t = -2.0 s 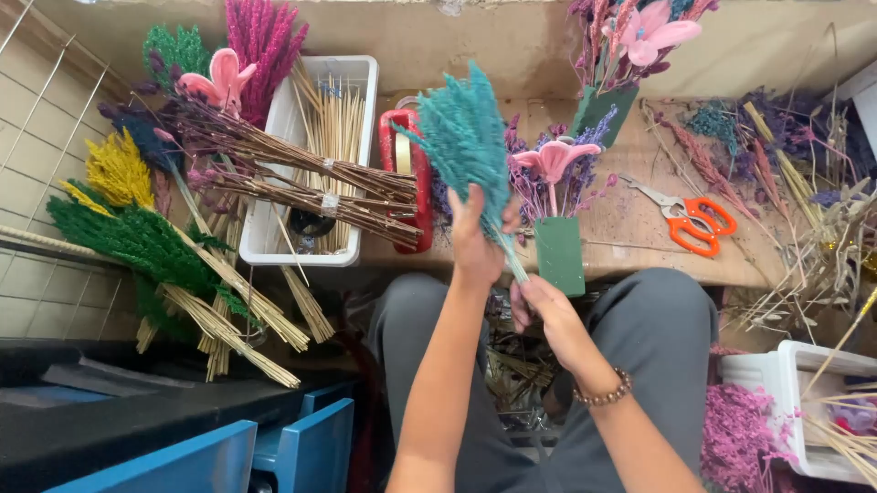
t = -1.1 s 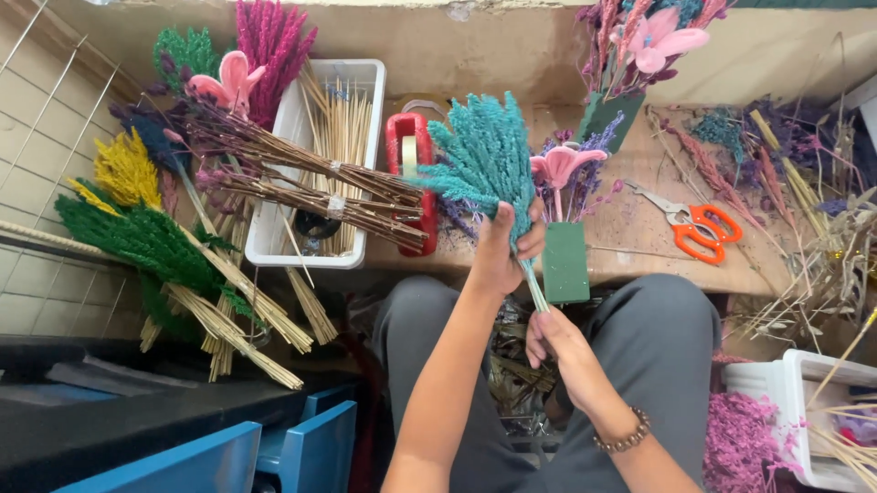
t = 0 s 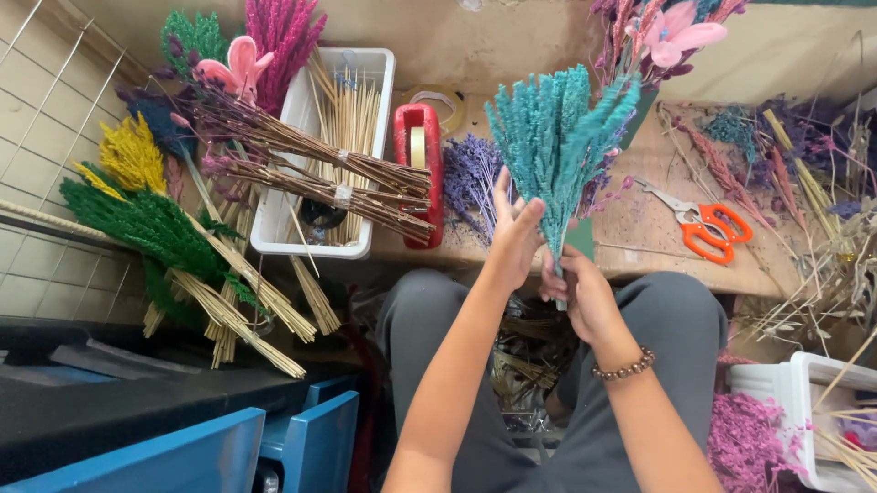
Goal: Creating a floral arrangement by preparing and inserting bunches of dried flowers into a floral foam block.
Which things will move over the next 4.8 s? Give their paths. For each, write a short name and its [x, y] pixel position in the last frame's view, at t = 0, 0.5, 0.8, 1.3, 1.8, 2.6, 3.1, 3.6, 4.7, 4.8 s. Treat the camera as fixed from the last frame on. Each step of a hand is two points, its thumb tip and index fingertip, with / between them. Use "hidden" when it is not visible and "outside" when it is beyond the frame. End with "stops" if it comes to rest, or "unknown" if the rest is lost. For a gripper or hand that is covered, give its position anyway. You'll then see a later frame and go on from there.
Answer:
bunch of teal dried flowers: [556, 175] [550, 184] [550, 183] [552, 183] [551, 187] [562, 181] [541, 183] [542, 184] stops
left hand: [540, 200]/[505, 171] [551, 207]/[548, 193] [557, 222]/[548, 194] [559, 222]/[549, 195] [542, 211]/[574, 210] [536, 223]/[532, 177] [580, 227]/[570, 239] [582, 220]/[573, 245] [550, 235]/[571, 236] [549, 232]/[570, 233]
right hand: [558, 261]/[546, 266] [551, 269]/[544, 279] [552, 271]/[550, 279] [554, 277]/[554, 279] [554, 275]/[535, 283] [560, 273]/[549, 271] [551, 265]/[539, 276] [556, 267]/[546, 273] [552, 278]/[535, 277] [550, 280]/[534, 276]

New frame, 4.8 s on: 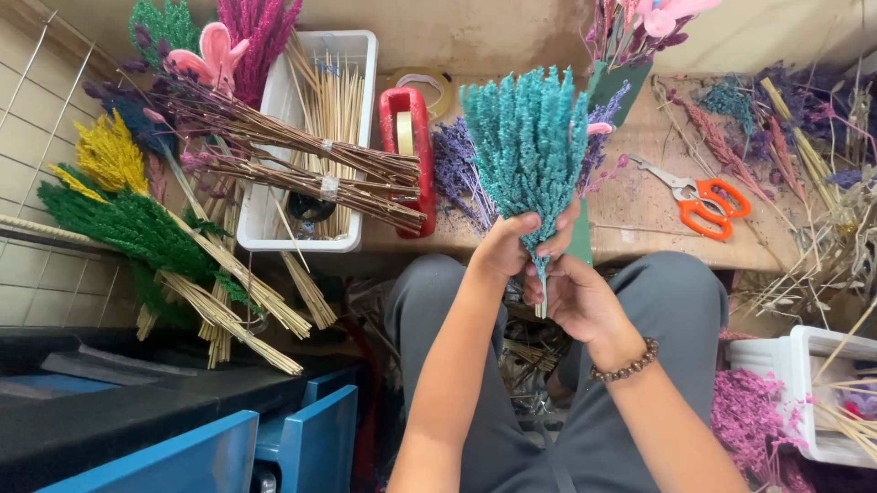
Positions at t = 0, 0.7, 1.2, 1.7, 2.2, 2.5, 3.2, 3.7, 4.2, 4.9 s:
bunch of teal dried flowers: [532, 175] [524, 173] [528, 177] [524, 171] [538, 173] [532, 170] [518, 176] [547, 160] [555, 164] [556, 157]
left hand: [542, 219]/[564, 218] [524, 202]/[557, 208] [525, 212]/[559, 220] [538, 205]/[563, 214] [569, 204]/[571, 190] [561, 202]/[566, 200] [574, 209]/[564, 212] [567, 201]/[570, 200] [584, 203]/[576, 207] [580, 210]/[537, 161]
right hand: [546, 267]/[530, 263] [542, 271]/[534, 263] [544, 271]/[539, 264] [542, 268]/[530, 258] [552, 264]/[543, 259] [547, 262]/[539, 259] [564, 259]/[546, 245] [560, 259]/[539, 265] [559, 256]/[554, 258] [562, 245]/[543, 234]

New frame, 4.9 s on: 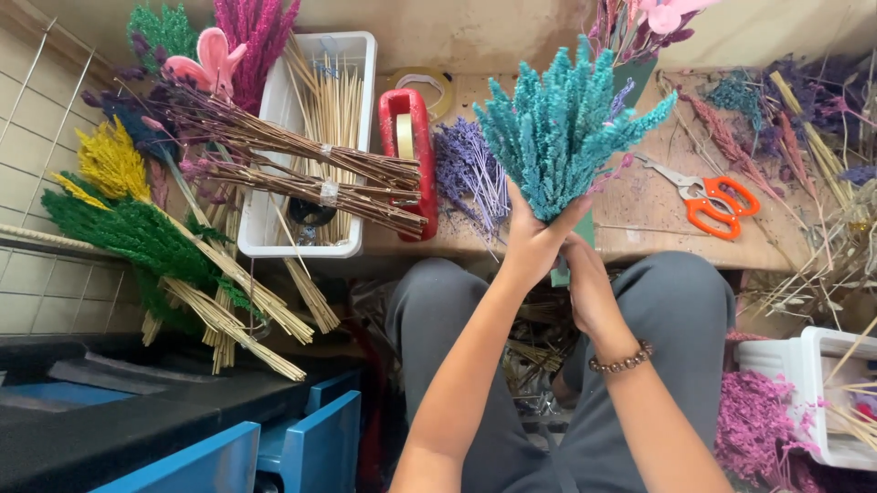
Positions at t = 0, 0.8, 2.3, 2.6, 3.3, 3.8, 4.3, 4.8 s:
bunch of teal dried flowers: [558, 157] [553, 157] [557, 184] [552, 176] [527, 178] [513, 180] [523, 174] [531, 184]
left hand: [583, 212]/[539, 162] [587, 211]/[550, 171] [589, 234]/[579, 249] [560, 229]/[562, 198] [579, 221]/[557, 215] [562, 223]/[550, 236] [575, 204]/[574, 203] [567, 234]/[582, 220]
right hand: [566, 246]/[546, 234] [573, 258]/[543, 255] [574, 282]/[545, 292] [564, 270]/[543, 276] [547, 255]/[533, 261] [550, 261]/[533, 256] [559, 270]/[535, 267] [552, 281]/[545, 283]

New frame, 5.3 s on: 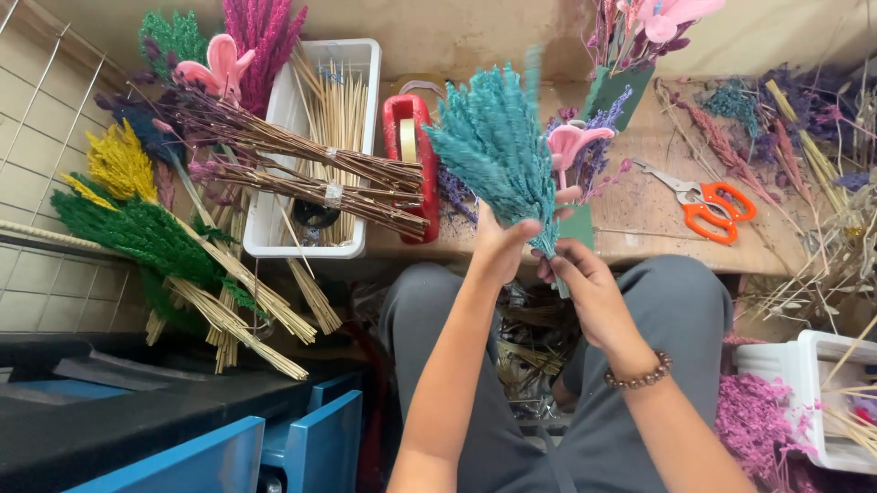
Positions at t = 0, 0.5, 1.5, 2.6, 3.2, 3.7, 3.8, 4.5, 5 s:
bunch of teal dried flowers: [510, 171] [514, 181] [525, 188] [537, 177] [535, 197] [546, 172] [572, 151] [615, 156] [597, 177]
left hand: [543, 216]/[554, 170] [546, 223]/[550, 206] [567, 241]/[560, 241] [570, 204]/[557, 200] [583, 236]/[564, 230] [594, 232]/[585, 239] [609, 228]/[599, 229] [614, 249]/[608, 208] [595, 255]/[605, 206]
right hand: [552, 259]/[543, 257] [541, 278]/[539, 280] [540, 279]/[545, 288] [557, 279]/[539, 278] [561, 287]/[558, 301] [570, 283]/[547, 304] [580, 281]/[554, 303] [576, 260]/[555, 279] [568, 274]/[575, 293]

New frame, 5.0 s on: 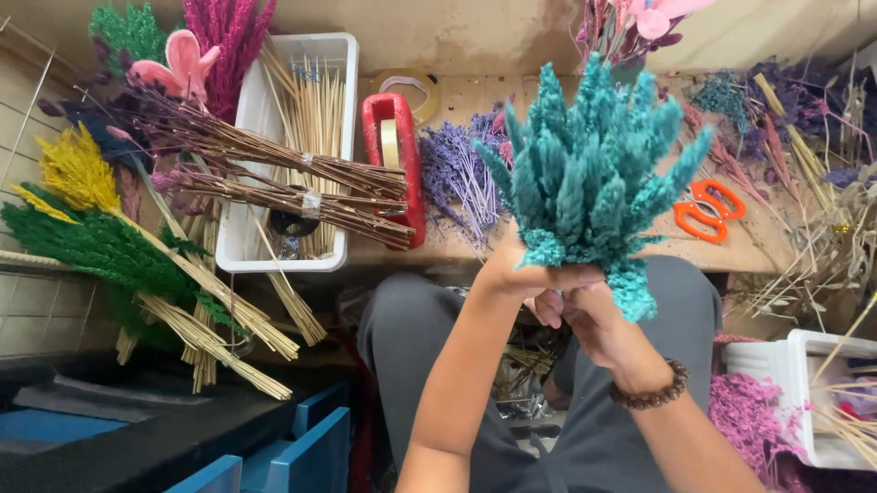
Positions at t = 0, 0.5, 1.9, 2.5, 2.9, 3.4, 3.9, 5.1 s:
bunch of teal dried flowers: [586, 189] [546, 178] [561, 202] [555, 228] [529, 193] [521, 193] [506, 204] [448, 249]
left hand: [587, 273]/[596, 220] [526, 242]/[557, 181] [605, 251]/[582, 210] [617, 275]/[593, 241] [599, 241]/[579, 196] [553, 235]/[581, 219] [528, 238]/[545, 185] [537, 288]/[530, 285]
right hand: [558, 289]/[566, 309] [568, 291]/[540, 290] [561, 294]/[557, 304] [594, 278]/[559, 237] [572, 316]/[556, 323] [575, 310]/[538, 313] [570, 315]/[565, 338] [540, 313]/[511, 315]

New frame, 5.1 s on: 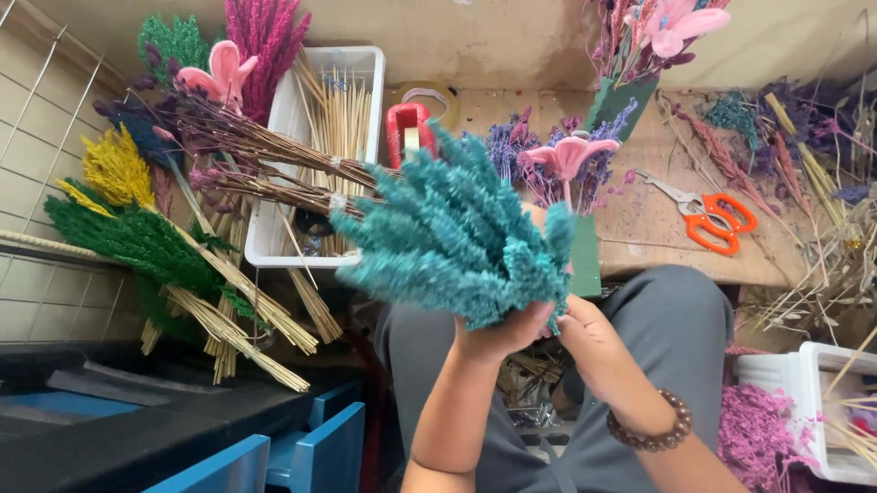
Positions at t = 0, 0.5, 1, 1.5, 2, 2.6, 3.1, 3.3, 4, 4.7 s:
bunch of teal dried flowers: [466, 246] [484, 362] [466, 354] [480, 183] [463, 174] [493, 193] [479, 179] [475, 176] [481, 186] [501, 194]
left hand: [551, 285]/[544, 282] [510, 252]/[523, 250] [496, 223]/[517, 217] [519, 216]/[529, 181] [476, 172]/[478, 153] [506, 167]/[506, 178] [491, 151]/[490, 160] [479, 148]/[478, 149] [492, 166]/[493, 175] [514, 172]/[505, 185]
right hand: [552, 309]/[524, 312] [527, 308]/[514, 303] [561, 310]/[500, 275] [556, 280]/[526, 280] [522, 267]/[509, 287] [531, 264]/[525, 281] [541, 249]/[517, 266] [567, 229]/[500, 250] [527, 261]/[517, 278] [541, 279]/[536, 297]

